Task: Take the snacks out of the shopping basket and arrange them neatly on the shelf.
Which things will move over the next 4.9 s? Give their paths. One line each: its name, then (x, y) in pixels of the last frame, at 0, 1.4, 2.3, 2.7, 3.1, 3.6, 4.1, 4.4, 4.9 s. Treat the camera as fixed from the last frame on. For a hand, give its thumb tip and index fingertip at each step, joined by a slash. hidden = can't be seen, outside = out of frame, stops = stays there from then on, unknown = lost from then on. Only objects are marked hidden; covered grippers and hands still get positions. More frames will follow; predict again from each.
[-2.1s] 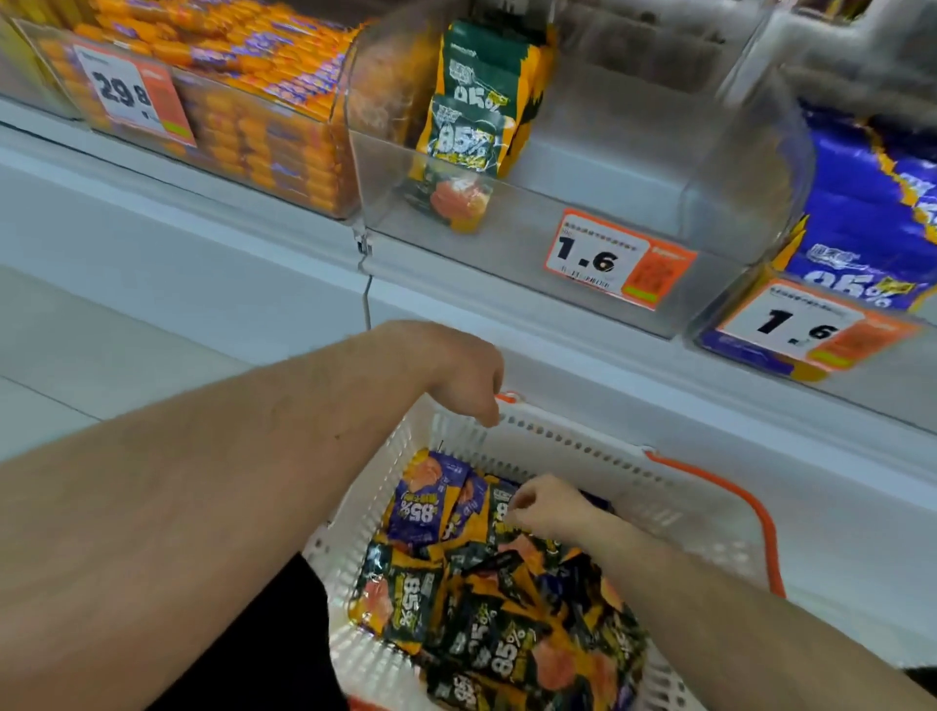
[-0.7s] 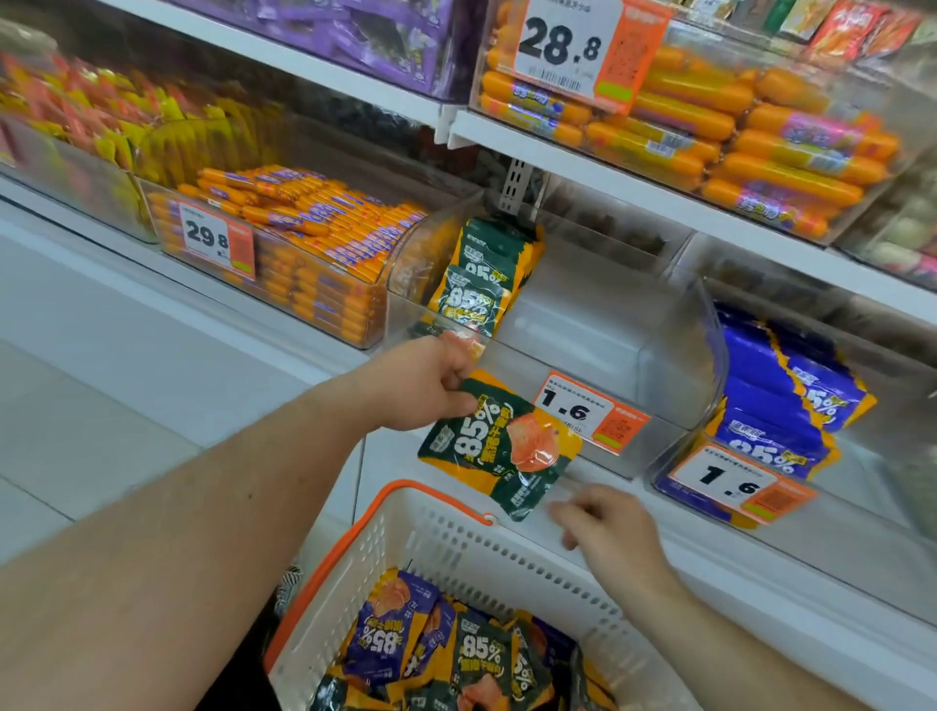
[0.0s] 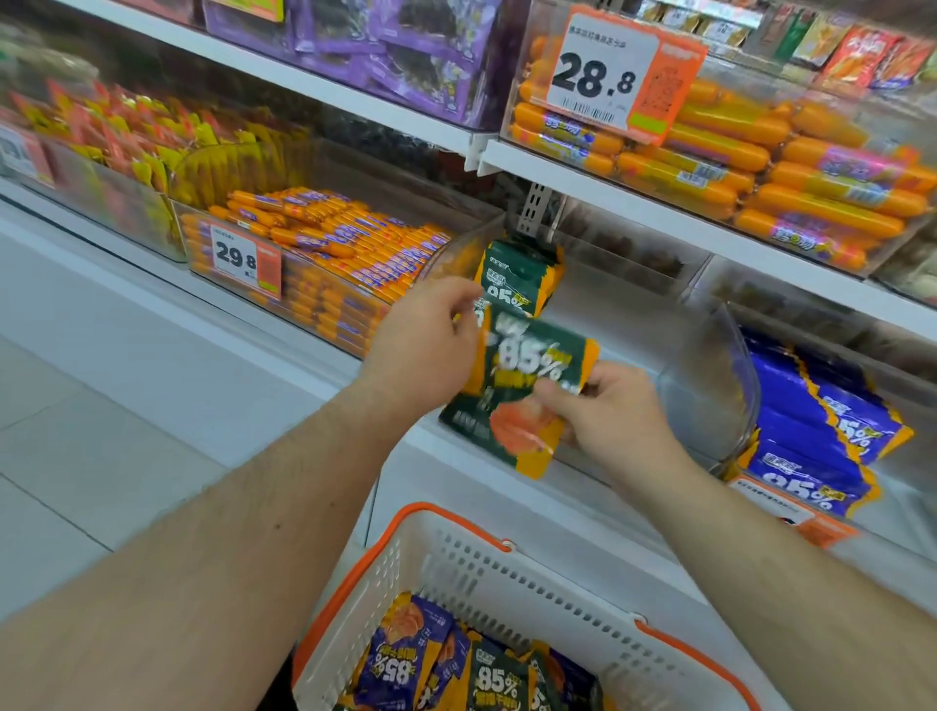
green and yellow snack packet: (515, 388) (483, 352) (483, 352) (483, 352) (483, 352) (483, 352) (483, 352) hidden hidden
green and yellow snack packet: hidden hidden outside (499, 694) (498, 553) (498, 417) (534, 289) (481, 337) (486, 347)
left hand: (471, 312)/(481, 287) (516, 442)/(521, 426) (512, 573)/(489, 555) (501, 560)/(479, 539) (490, 510)/(476, 498) (465, 307)/(471, 342) (425, 320)/(435, 320) (460, 357)/(459, 356) (490, 369)/(482, 377)
right hand: (528, 386)/(532, 399) (560, 317)/(553, 333) outside (501, 638)/(509, 643) (542, 504)/(545, 511) (542, 400)/(548, 406) (563, 274)/(570, 280) (502, 320)/(524, 310) (536, 339)/(543, 343)

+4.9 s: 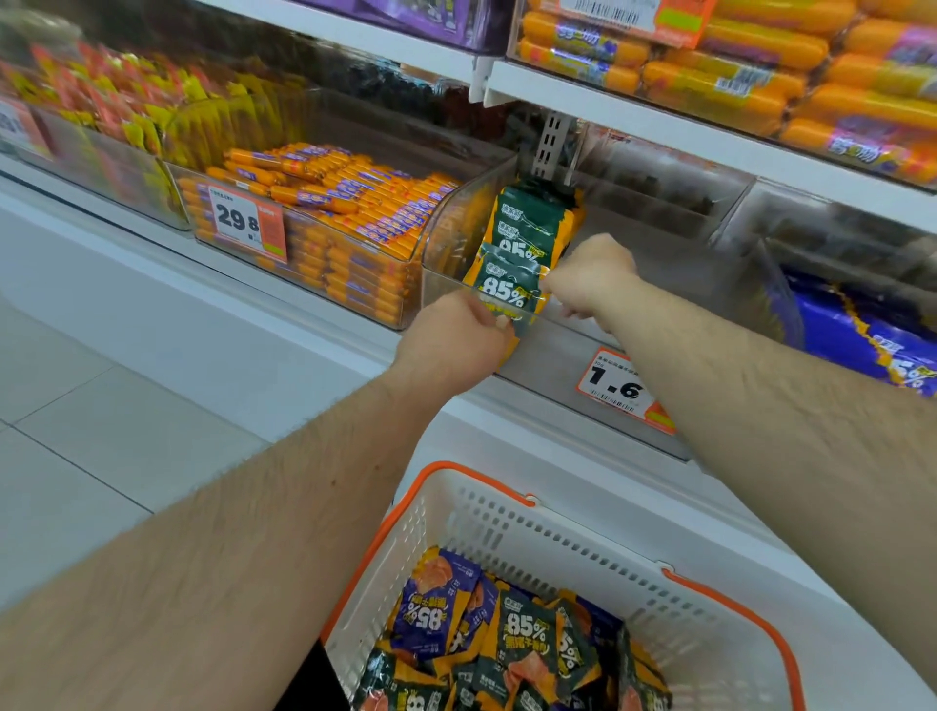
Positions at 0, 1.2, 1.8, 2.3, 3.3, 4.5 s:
green and yellow snack packet: hidden outside (527, 556) (547, 431) (494, 300) (493, 302)
left hand: (506, 321)/(498, 330) (535, 524)/(513, 514) (520, 479)/(504, 455) (540, 394)/(537, 366) (462, 300)/(468, 309) (529, 523)/(506, 514)
right hand: (554, 289)/(562, 293) outside (559, 513)/(566, 512) (574, 406)/(576, 411) (523, 287)/(529, 289) (514, 635)/(525, 655)

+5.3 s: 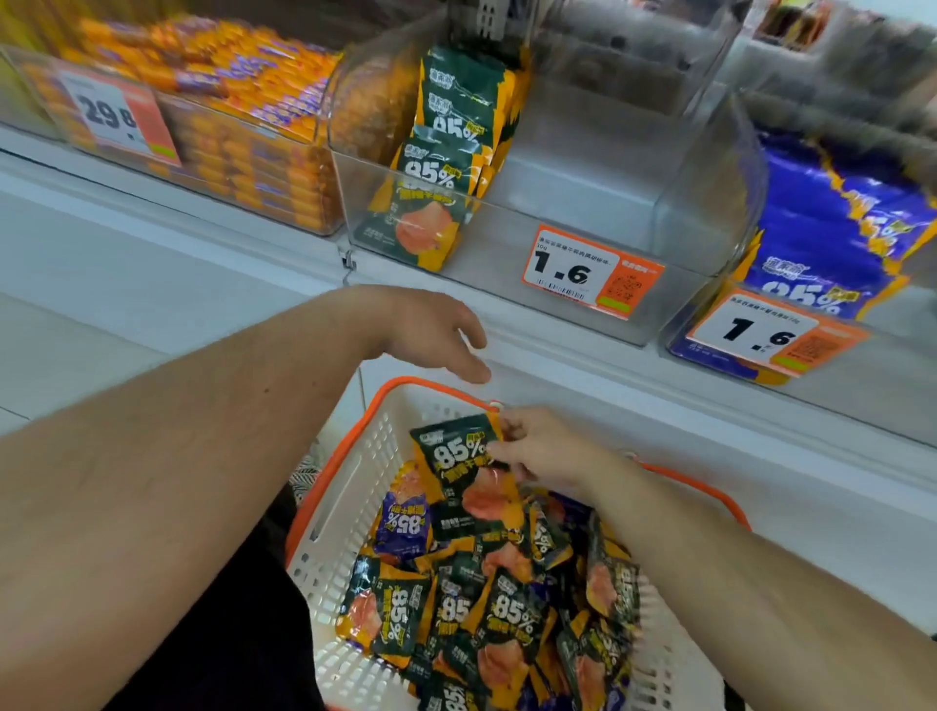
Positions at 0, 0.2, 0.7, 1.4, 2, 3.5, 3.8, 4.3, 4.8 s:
green and yellow snack packet: (468, 472) (454, 389) (453, 251) (422, 174) (412, 181) (412, 181) (412, 181) (412, 181) hidden
green and yellow snack packet: (509, 633) (509, 633) (509, 633) (509, 633) (509, 633) (491, 413) (461, 311) outside (415, 175)
left hand: (493, 372)/(486, 343) (494, 264)/(471, 265) (437, 243)/(443, 235) (386, 187)/(389, 185) (460, 298)/(455, 311) (509, 354)/(492, 328) (495, 291)/(493, 284) (377, 155)/(382, 150) (363, 165)/(371, 155)
right hand: (486, 448)/(494, 452) (491, 370)/(490, 369) (495, 241)/(491, 235) (455, 146)/(463, 139) (488, 132)/(478, 144) (508, 350)/(508, 353) (517, 256)/(524, 249) (547, 65)/(543, 47) (446, 155)/(471, 155)

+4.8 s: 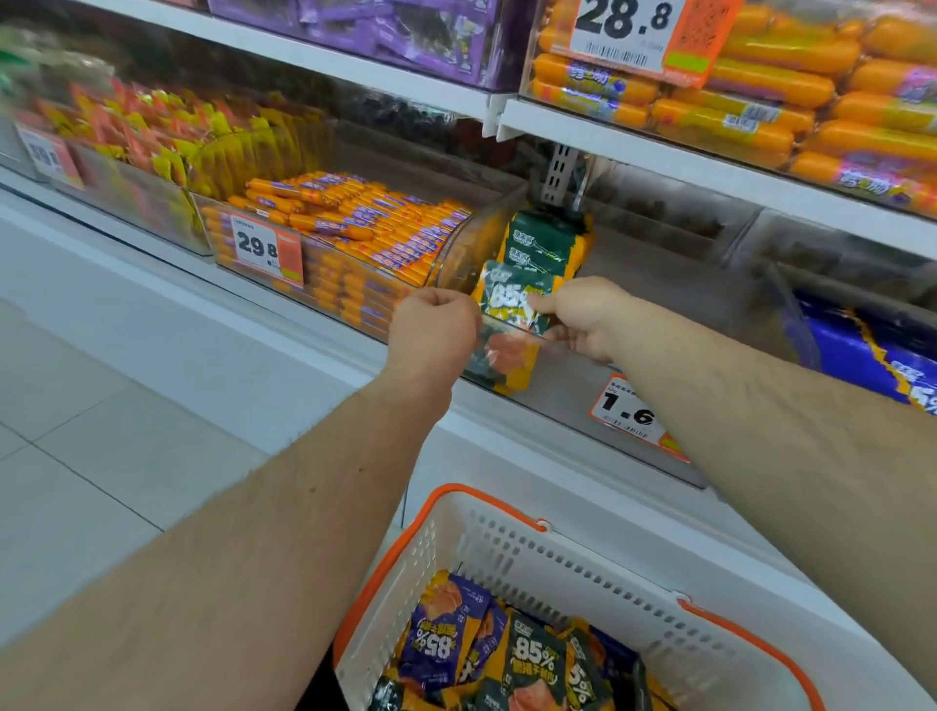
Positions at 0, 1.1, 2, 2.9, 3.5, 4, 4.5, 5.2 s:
green and yellow snack packet: (508, 323) (514, 299) (511, 282) (516, 278) (517, 278) (509, 287) stops
left hand: (468, 313)/(477, 307) (498, 313)/(507, 310) (506, 299)/(502, 296) (525, 298)/(475, 243) (521, 287)/(471, 231) (579, 419)/(586, 431) (530, 564)/(525, 545) (528, 567)/(522, 543)
right hand: (525, 300)/(544, 299) (511, 320)/(527, 301) (500, 301)/(500, 291) (586, 214)/(533, 229) (604, 241)/(542, 254) (636, 219)/(607, 263) (585, 469)/(568, 496) (528, 677)/(539, 635)

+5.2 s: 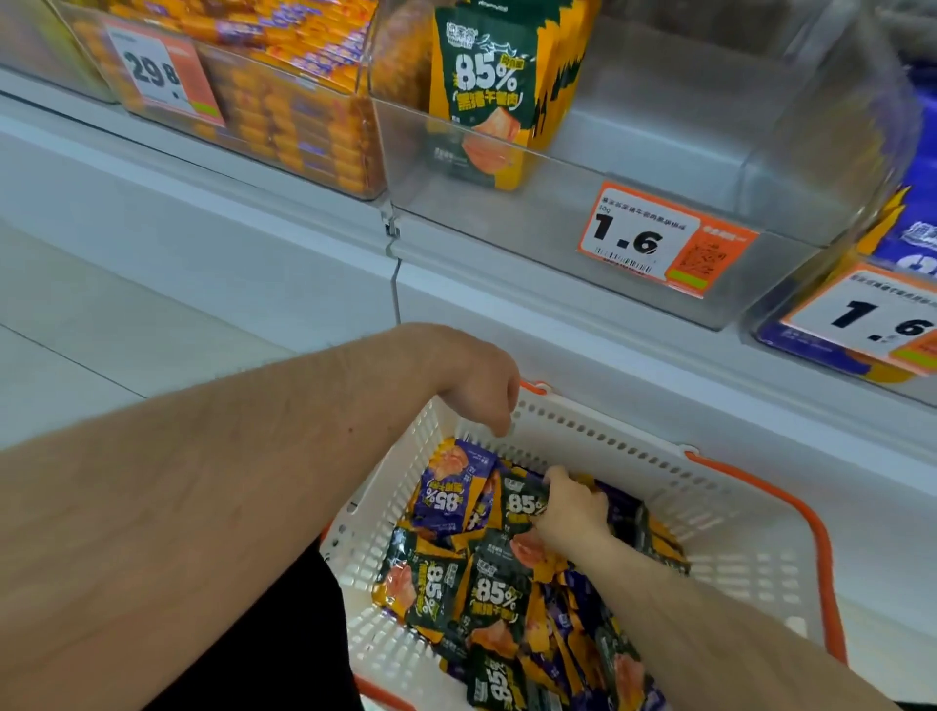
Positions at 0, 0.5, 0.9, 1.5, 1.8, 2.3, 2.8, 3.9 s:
green and yellow snack packet: (524, 519) (514, 356) (544, 127) (472, 104) stops
green and yellow snack packet: (419, 585) (419, 585) (419, 585) (419, 585) (419, 585) (419, 585) (419, 585) (538, 335)
left hand: (514, 426)/(512, 405) (511, 337)/(497, 319) (460, 61)/(464, 100) (392, 99)/(425, 124) (433, 116)/(454, 136) (517, 325)/(500, 337) (503, 412)/(473, 410) (529, 337)/(517, 326)
right hand: (531, 524)/(542, 489) (543, 342)/(552, 311) (579, 119)/(587, 148) (490, 101)/(520, 130) (497, 118)/(534, 137) (519, 195)/(515, 210) (463, 518)/(477, 527) (562, 260)/(573, 277)

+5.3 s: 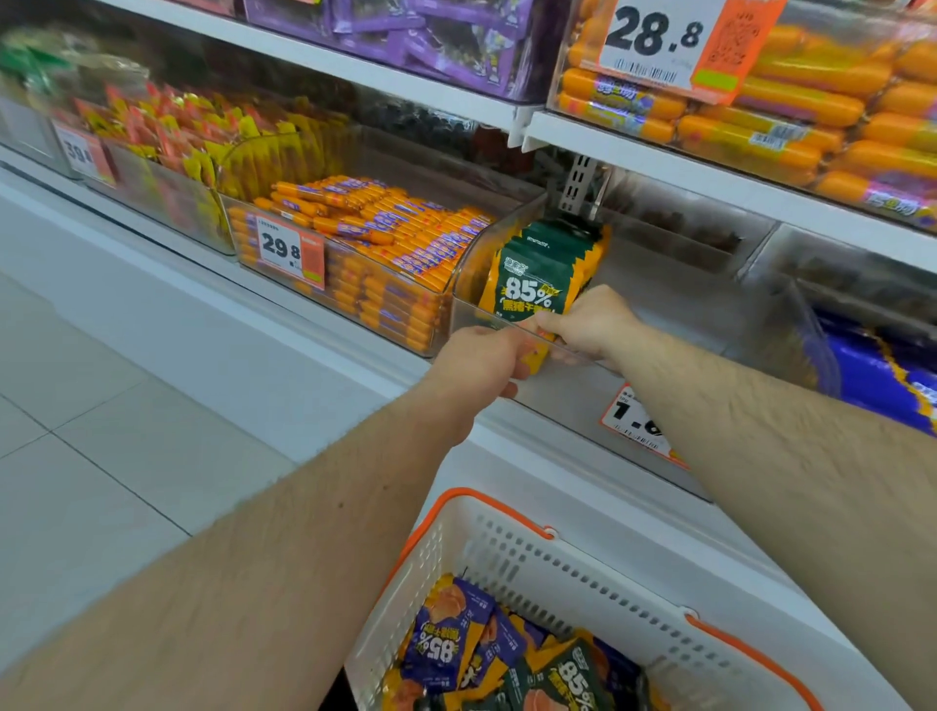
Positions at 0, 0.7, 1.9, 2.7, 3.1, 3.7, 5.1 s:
green and yellow snack packet: (564, 682) (564, 682) (560, 598) (596, 304) (538, 289) (525, 308) (524, 319)
left hand: (526, 328)/(528, 352) (537, 512)/(519, 510) (551, 519)/(532, 473) (523, 320)/(513, 333) (498, 342)/(499, 346) (523, 365)/(527, 378) (543, 563)/(529, 544)
right hand: (530, 313)/(554, 328) (573, 474)/(566, 485) (552, 577)/(558, 546) (614, 300)/(613, 325) (563, 280)/(593, 303) (525, 318)/(551, 326) outside/(505, 699)

